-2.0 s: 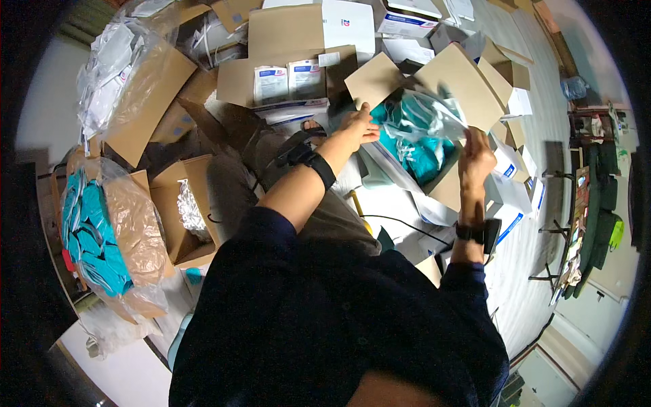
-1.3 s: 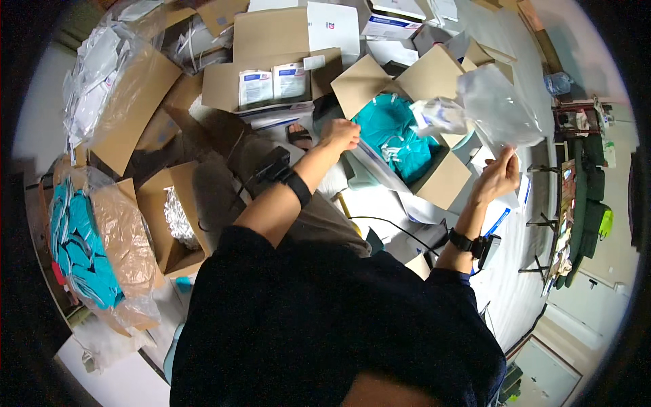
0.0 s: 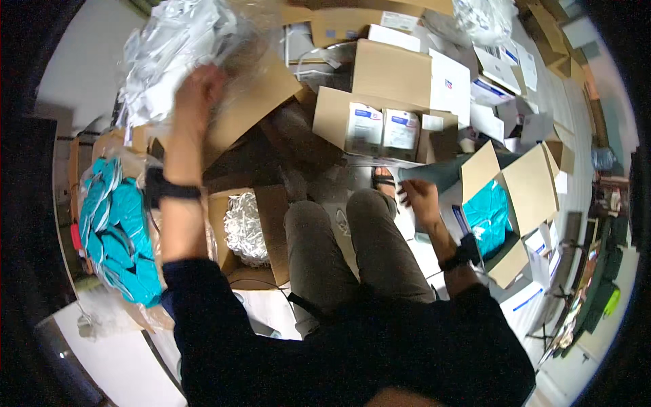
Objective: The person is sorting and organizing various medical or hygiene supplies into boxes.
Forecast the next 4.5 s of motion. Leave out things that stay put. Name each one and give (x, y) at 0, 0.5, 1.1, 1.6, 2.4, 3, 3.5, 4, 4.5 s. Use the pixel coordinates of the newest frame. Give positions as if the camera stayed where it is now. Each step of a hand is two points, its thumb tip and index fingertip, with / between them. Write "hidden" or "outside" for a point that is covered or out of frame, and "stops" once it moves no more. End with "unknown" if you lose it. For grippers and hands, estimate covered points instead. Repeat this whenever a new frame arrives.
white and clear mask pouches (bunch 2): (401, 133) (400, 128) (400, 123) (376, 176) (357, 301) (368, 292) (362, 294) (366, 309) (365, 305)
left hand: (215, 69)/(217, 68) (322, 208)/(315, 200) (319, 205)/(316, 203) (370, 204)/(352, 170) (358, 282)/(364, 259) (364, 277)/(367, 264) (348, 310)/(346, 298) (351, 294)/(351, 283) (354, 278)/(356, 270)
right hand: (405, 182)/(400, 186) (378, 139)/(410, 136) (396, 143)/(398, 141) (386, 183)/(392, 192) (372, 274)/(373, 269) (367, 252)/(372, 254) (384, 239)/(388, 241) (364, 275)/(365, 266) (360, 267)/(365, 268)

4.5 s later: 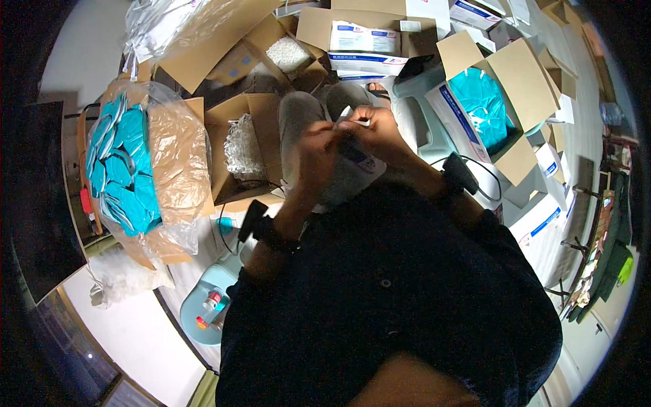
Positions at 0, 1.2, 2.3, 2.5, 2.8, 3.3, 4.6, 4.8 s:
white and clear mask pouches (bunch 2): (353, 168) (355, 166) (356, 163) (356, 169) (347, 170) (344, 177) (485, 101) (487, 108)
teal masks with white straps (bunch 2): hidden hidden hidden hidden hidden (359, 171) (487, 107) (487, 106)
left hand: (337, 137)/(340, 131) (341, 141)/(330, 134) (337, 149)/(334, 148) (338, 139)/(331, 138) (338, 129)/(330, 129) (373, 198)/(372, 195) (477, 77)/(474, 78) (473, 82)/(472, 87)
right hand: (343, 127)/(350, 131) (349, 127)/(353, 120) (359, 100)/(356, 111) (348, 115)/(345, 118) (343, 125)/(347, 129) (354, 105)/(354, 115) (494, 130)/(535, 123) (504, 135)/(517, 114)

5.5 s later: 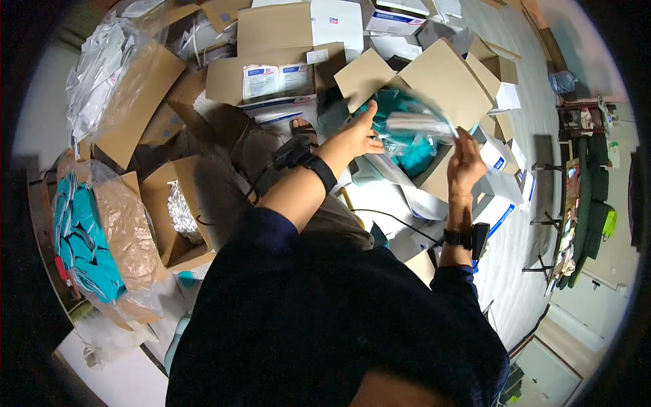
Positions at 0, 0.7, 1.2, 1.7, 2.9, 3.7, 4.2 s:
white and clear mask pouches (bunch 2): (415, 122) (480, 124) (488, 140) (495, 155) (459, 150) (489, 105) (271, 63)
teal masks with white straps (bunch 2): (405, 117) (402, 119) (406, 117) (431, 103) (460, 127) (401, 122) (401, 122)
left hand: (375, 96)/(365, 119) (403, 124)/(387, 115) (379, 122)/(372, 102) (420, 102)/(408, 99) (429, 133)/(440, 125) (419, 148)/(402, 105) (272, 80)/(269, 82)
right hand: (459, 138)/(459, 130) (501, 155)/(492, 156) (501, 166)/(495, 170) (506, 179)/(503, 184) (473, 160)/(473, 157) (468, 148)/(460, 148) (336, 98)/(322, 107)

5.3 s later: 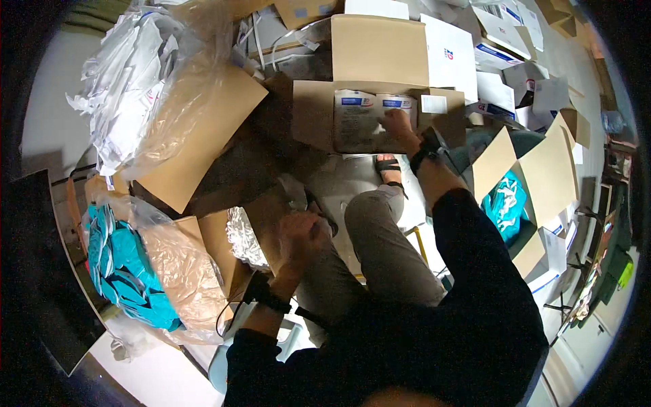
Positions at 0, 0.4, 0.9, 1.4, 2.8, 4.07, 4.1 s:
white and clear mask pouches (bunch 3): (356, 120) (353, 119) (361, 112) (381, 250) (386, 322) stops
left hand: (316, 228)/(317, 221) (317, 225)/(316, 220) (316, 226)/(312, 220) (378, 244)/(365, 232) (383, 301)/(375, 294) (398, 335)/(396, 333) (390, 326)/(388, 324)
right hand: (380, 117)/(386, 117) (360, 109)/(368, 108) (392, 107)/(392, 103) (405, 222)/(398, 211) (394, 280)/(394, 271) (404, 242)/(396, 233) (402, 249)/(394, 244)

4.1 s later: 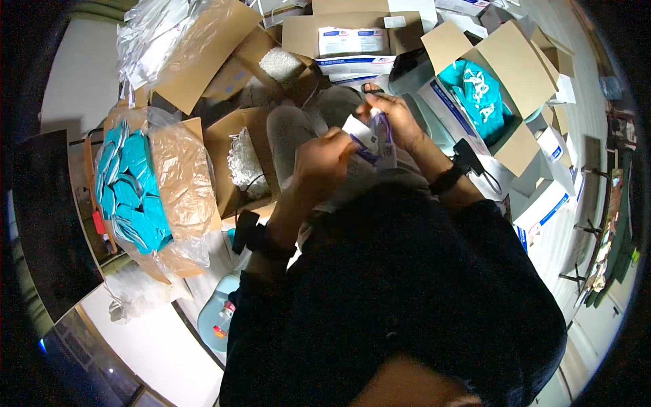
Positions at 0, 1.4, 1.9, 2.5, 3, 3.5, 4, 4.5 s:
white and clear mask pouches (bunch 3): (361, 158) (421, 118) (483, 91) (515, 97) (543, 98) (590, 94) (376, 39) (131, 46)
teal masks with white straps (bunch 3): hidden hidden (468, 94) (497, 97) (500, 97) (483, 100) stops
left hand: (359, 150)/(357, 147) (400, 95)/(387, 103) (448, 59)/(444, 67) (450, 69)/(447, 87) (445, 73)/(444, 91) (457, 101)/(449, 98) (404, 69)/(402, 75) (148, 52)/(139, 58)
right hand: (370, 100)/(365, 103) (465, 72)/(458, 79) (513, 134)/(534, 100) (534, 129)/(537, 127) (560, 133)/(558, 138) (587, 136)/(576, 143) (424, 78)/(426, 93) (383, 71)/(381, 75)

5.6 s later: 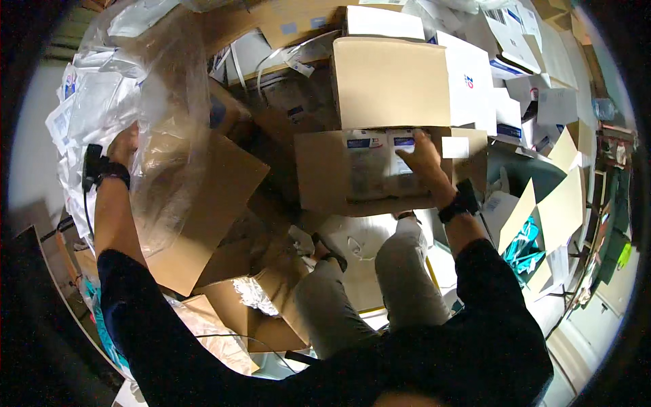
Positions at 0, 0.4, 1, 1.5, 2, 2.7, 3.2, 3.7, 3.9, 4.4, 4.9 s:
white and clear mask pouches (bunch 3): (110, 112) (84, 109) hidden hidden hidden hidden hidden hidden hidden hidden hidden
white and clear mask pouches (bunch 4): (367, 165) (363, 167) (427, 324) outside (396, 400) (376, 406) outside outside (375, 403) outside outside
left hand: (147, 131)/(141, 122) (115, 135)/(114, 112) (396, 338)/(398, 327) (409, 363)/(406, 356) (400, 376)/(403, 372) outside/(366, 406) (367, 383)/(361, 377) (376, 371)/(372, 367) (388, 389)/(387, 386) outside/(383, 406) (377, 380)/(369, 378)
right hand: (400, 152)/(413, 136) (365, 154)/(377, 132) (434, 275)/(439, 248) (418, 363)/(423, 355) (396, 339)/(400, 334) (407, 319)/(409, 313) (381, 372)/(380, 370) (376, 365)/(384, 362) (372, 327)/(382, 326) (395, 346)/(386, 343) (378, 379)/(385, 373)

